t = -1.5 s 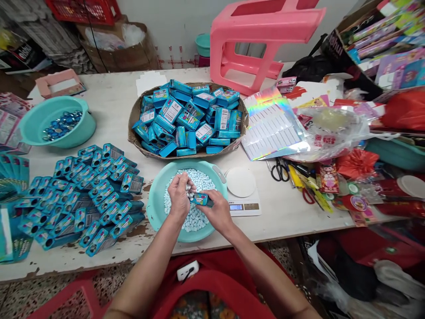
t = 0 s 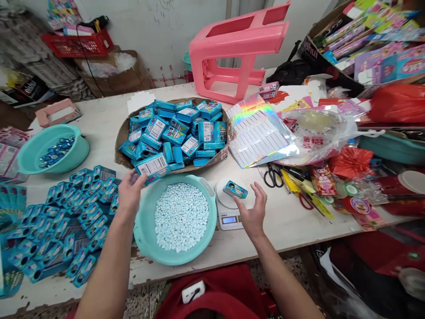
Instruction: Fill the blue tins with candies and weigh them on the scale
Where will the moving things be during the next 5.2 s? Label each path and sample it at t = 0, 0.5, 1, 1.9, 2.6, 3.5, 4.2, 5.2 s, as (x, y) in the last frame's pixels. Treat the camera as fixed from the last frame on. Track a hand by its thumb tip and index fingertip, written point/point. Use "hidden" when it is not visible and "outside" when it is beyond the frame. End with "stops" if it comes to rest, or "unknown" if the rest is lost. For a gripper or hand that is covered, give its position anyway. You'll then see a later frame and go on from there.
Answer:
blue candy tin: (152, 167) (196, 214) (200, 226) (181, 224) (184, 216) (194, 207) (185, 219) (187, 220)
left hand: (150, 175)/(145, 169) (183, 223)/(188, 213) (201, 219)/(200, 213) (161, 203)/(163, 206) (165, 201)/(168, 204) (187, 221)/(186, 216) (162, 198)/(163, 201) (162, 195)/(167, 202)
right hand: (235, 198)/(248, 186) (192, 230)/(204, 204) (201, 231)/(206, 220) (175, 231)/(178, 219) (177, 226)/(179, 213) (190, 214)/(195, 203) (178, 226)/(181, 214) (182, 227)/(185, 214)

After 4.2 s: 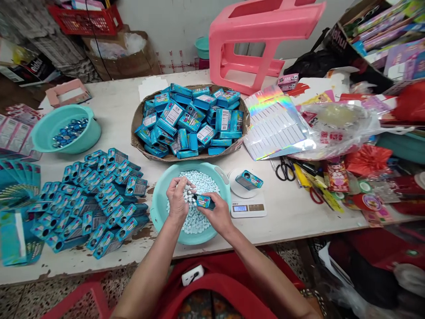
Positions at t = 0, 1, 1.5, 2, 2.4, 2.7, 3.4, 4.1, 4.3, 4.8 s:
blue candy tin: (249, 181) (249, 181) (249, 181) (249, 181) (249, 181) (249, 181) (249, 181) (249, 178) (226, 166) (144, 174)
blue candy tin: (204, 202) (207, 203) (219, 203) (281, 209) (292, 212) (293, 212) (293, 213) (282, 204) (269, 190) (255, 181)
left hand: (186, 179)/(186, 183) (188, 175)/(192, 183) (202, 192)/(198, 196) (251, 175)/(255, 175) (255, 173)/(257, 171) (230, 171)/(226, 173) (250, 173)/(256, 175) (253, 179)/(255, 172) (231, 170)/(224, 161) (150, 174)/(137, 178)
right hand: (199, 208)/(201, 197) (204, 208)/(206, 196) (218, 211)/(221, 198) (282, 213)/(286, 205) (295, 215)/(299, 208) (295, 214)/(299, 208) (296, 217)/(300, 210) (285, 207)/(290, 201) (267, 193)/(273, 187) (276, 193)/(279, 185)

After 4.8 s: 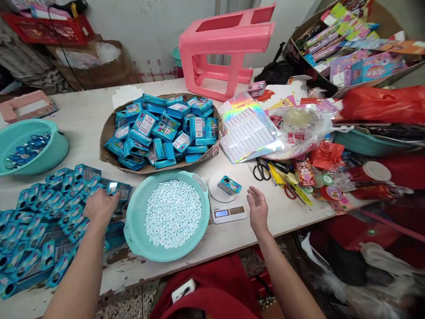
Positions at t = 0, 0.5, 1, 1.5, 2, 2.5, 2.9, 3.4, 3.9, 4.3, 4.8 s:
blue candy tin: (230, 186) (230, 186) (219, 191) (182, 218) (189, 214) (214, 201) (228, 186) stops
left hand: (121, 190)/(107, 195) (183, 202)/(180, 195) (172, 204)/(172, 212) (156, 197)/(160, 208) (153, 187)/(159, 202) (153, 190)/(155, 201) (172, 195)/(172, 203) (178, 194)/(178, 195) (186, 190)/(184, 196) (186, 187)/(184, 190) (224, 181)/(229, 180)
right hand: (248, 196)/(251, 188) (251, 197)/(251, 192) (215, 197)/(220, 186) (179, 226)/(178, 214) (184, 220)/(185, 206) (209, 206)/(213, 194) (227, 190)/(231, 179) (258, 197)/(259, 194) (252, 200)/(252, 197) (250, 199)/(250, 196) (262, 201)/(260, 199)

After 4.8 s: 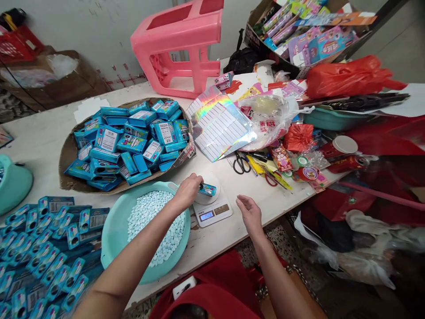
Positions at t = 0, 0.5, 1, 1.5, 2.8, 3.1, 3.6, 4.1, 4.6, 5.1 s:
blue candy tin: (207, 190) (207, 190) (206, 188) (95, 222) stops
cluster of upright blue tins: (41, 259) (41, 259) (41, 259) (41, 259) (26, 292) (24, 293) (12, 294) outside stops
left hand: (197, 187)/(203, 185) (197, 187)/(204, 184) (215, 193)/(215, 195) (182, 202)/(185, 194) outside outside outside outside (137, 217)/(134, 208) (164, 246)/(164, 236)

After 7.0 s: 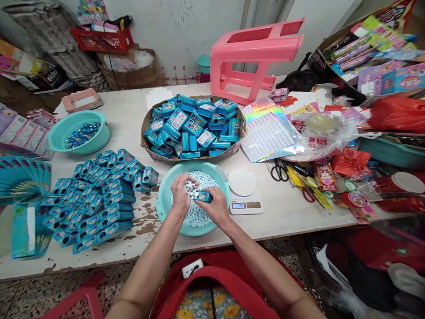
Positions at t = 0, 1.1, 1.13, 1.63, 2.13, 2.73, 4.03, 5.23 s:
blue candy tin: (203, 196) (200, 195) (200, 194) (203, 193) (227, 189) (204, 195) (205, 197) (246, 178)
right hand: (196, 201)/(201, 192) (194, 199)/(198, 188) (194, 199)/(198, 189) (201, 198)/(205, 188) (226, 194)/(231, 183) (201, 199)/(204, 190) (202, 200)/(206, 189) (252, 177)/(260, 168)

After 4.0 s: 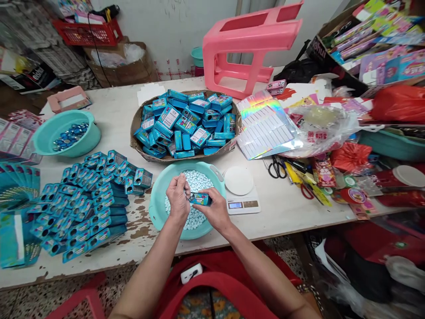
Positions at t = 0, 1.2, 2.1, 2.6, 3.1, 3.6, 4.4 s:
blue candy tin: (199, 199) (243, 177) stops
blue candy tin: hidden (183, 138) (215, 203) (203, 199) (196, 204) stops
left hand: (185, 175)/(186, 183) (184, 146)/(173, 137) (204, 213)/(198, 205) (189, 193)/(187, 194) (179, 182)/(181, 186) (183, 181)/(183, 184) (184, 179)/(182, 179)
right hand: (194, 204)/(198, 193) (247, 177)/(256, 168) (209, 207)/(217, 198) (199, 204)/(204, 195) (192, 209)/(194, 198) stops

